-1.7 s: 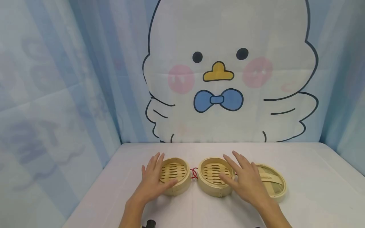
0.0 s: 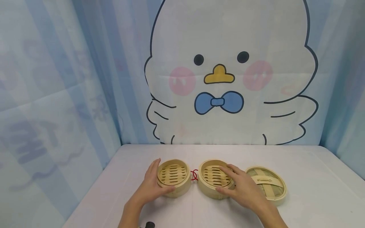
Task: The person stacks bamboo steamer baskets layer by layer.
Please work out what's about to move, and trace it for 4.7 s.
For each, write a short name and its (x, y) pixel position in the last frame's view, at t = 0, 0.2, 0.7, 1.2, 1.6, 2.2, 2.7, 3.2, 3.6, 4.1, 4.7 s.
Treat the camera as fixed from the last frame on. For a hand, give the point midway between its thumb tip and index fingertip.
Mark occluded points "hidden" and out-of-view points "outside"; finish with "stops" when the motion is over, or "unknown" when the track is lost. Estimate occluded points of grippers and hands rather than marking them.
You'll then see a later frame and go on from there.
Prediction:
round bamboo steamer basket with red handles: (216, 179) (216, 179) (216, 179) (216, 179) (216, 179) (215, 179) (215, 178) (216, 174) (218, 170) (214, 162) (208, 159)
right hand: (218, 176) (218, 177) (219, 182) (219, 186) (220, 189) (219, 188) (219, 186) (221, 182) (222, 177) (218, 170) (212, 168)

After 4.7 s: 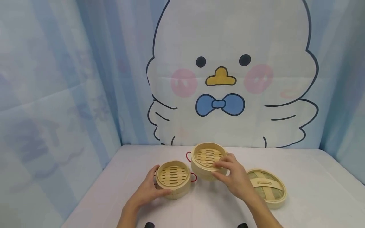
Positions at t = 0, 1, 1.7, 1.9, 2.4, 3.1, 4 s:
round bamboo steamer basket with red handles: (209, 161) (193, 156) (180, 161) (176, 163) (172, 165) (171, 169) (170, 170)
right hand: (212, 170) (197, 165) (184, 168) (181, 170) (177, 172) (175, 176) (177, 170)

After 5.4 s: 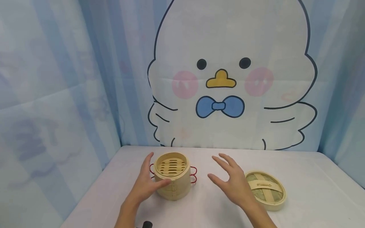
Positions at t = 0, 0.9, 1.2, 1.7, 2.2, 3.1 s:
right hand: (210, 164) (243, 166) (251, 169) (260, 174) (262, 180) (260, 183)

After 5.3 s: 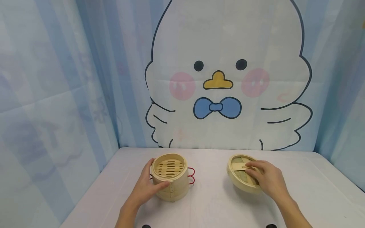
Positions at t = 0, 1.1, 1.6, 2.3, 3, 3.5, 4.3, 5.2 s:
round woven bamboo steamer lid: (247, 174) (222, 162) (212, 158) (199, 155) (185, 156) (176, 157) (167, 162) (167, 163)
right hand: (246, 168) (224, 157) (213, 153) (199, 150) (186, 150) (176, 152) (168, 155) (166, 157)

